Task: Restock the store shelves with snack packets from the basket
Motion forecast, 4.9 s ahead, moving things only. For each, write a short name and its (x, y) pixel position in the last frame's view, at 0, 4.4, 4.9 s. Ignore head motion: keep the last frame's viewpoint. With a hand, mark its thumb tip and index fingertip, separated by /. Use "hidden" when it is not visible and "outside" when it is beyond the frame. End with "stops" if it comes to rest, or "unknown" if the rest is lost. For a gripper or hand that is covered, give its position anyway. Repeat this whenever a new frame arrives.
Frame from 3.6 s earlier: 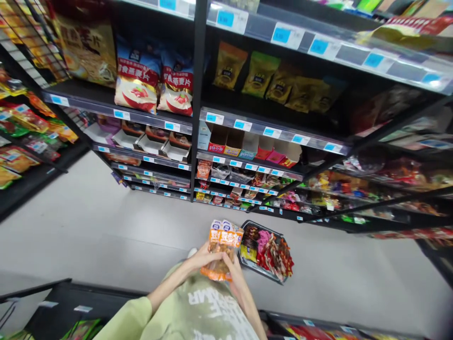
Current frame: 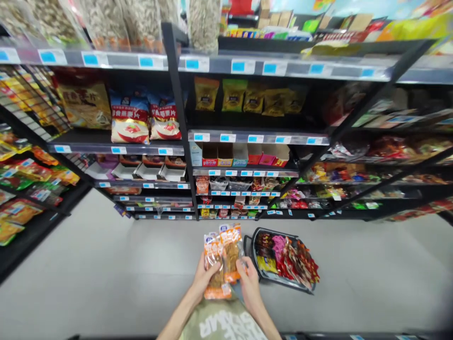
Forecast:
bunch of orange and white snack packets: (222, 260) hidden (220, 183)

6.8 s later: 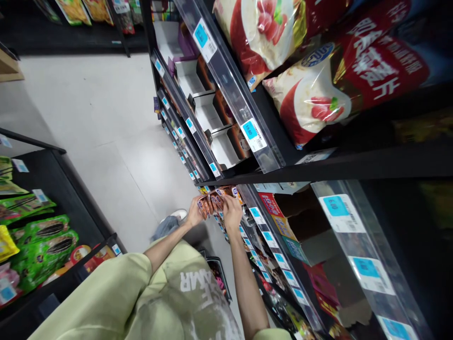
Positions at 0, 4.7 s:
bunch of orange and white snack packets: (226, 198) (233, 176)
left hand: (209, 213)/(205, 198) (202, 303)/(203, 303)
right hand: (227, 202)/(224, 196) (209, 315)/(207, 313)

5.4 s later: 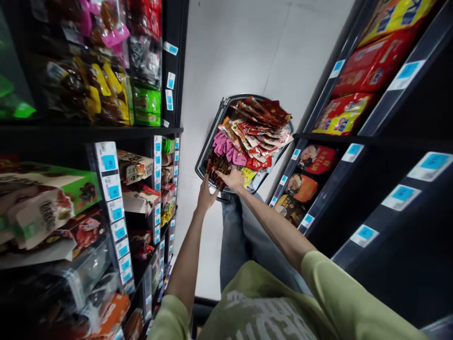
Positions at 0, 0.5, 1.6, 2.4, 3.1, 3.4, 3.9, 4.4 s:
bunch of dark maroon snack packets: (219, 171) (223, 178) outside outside hidden hidden hidden hidden
left hand: (217, 190)/(209, 174) (223, 193)/(223, 181) (276, 335)/(255, 285) outside unknown
right hand: (217, 172)/(228, 170) (231, 180)/(230, 183) (273, 302)/(257, 276) unknown

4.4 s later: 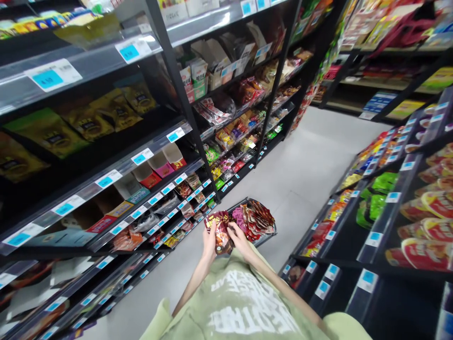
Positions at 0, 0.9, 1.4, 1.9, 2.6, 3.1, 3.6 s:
bunch of dark maroon snack packets: (220, 230) (221, 231) (218, 226) (203, 235) (206, 222) (195, 214) (196, 211)
left hand: (215, 221)/(217, 220) (205, 225)/(212, 222) (204, 223)/(204, 220) (195, 229)/(194, 226) (204, 224)/(204, 213) (193, 219)/(197, 211) (195, 214)/(200, 207)
right hand: (228, 228)/(225, 227) (230, 223)/(231, 225) (230, 221)/(231, 224) (212, 229)/(214, 233) (209, 230)/(209, 222) (202, 219)/(197, 215) (202, 216)/(200, 210)

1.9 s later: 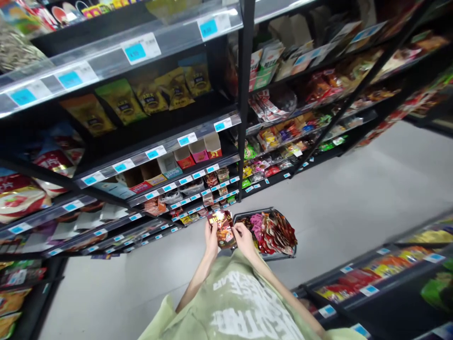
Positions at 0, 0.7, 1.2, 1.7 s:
bunch of dark maroon snack packets: (222, 229) (227, 217) (218, 205) (219, 202)
left hand: (216, 221)/(215, 217) (226, 220)/(227, 208) (215, 209)/(221, 203) (218, 205)/(225, 200)
right hand: (233, 227)/(233, 231) (228, 226)/(229, 218) (223, 212)/(219, 207) (223, 209)/(223, 203)

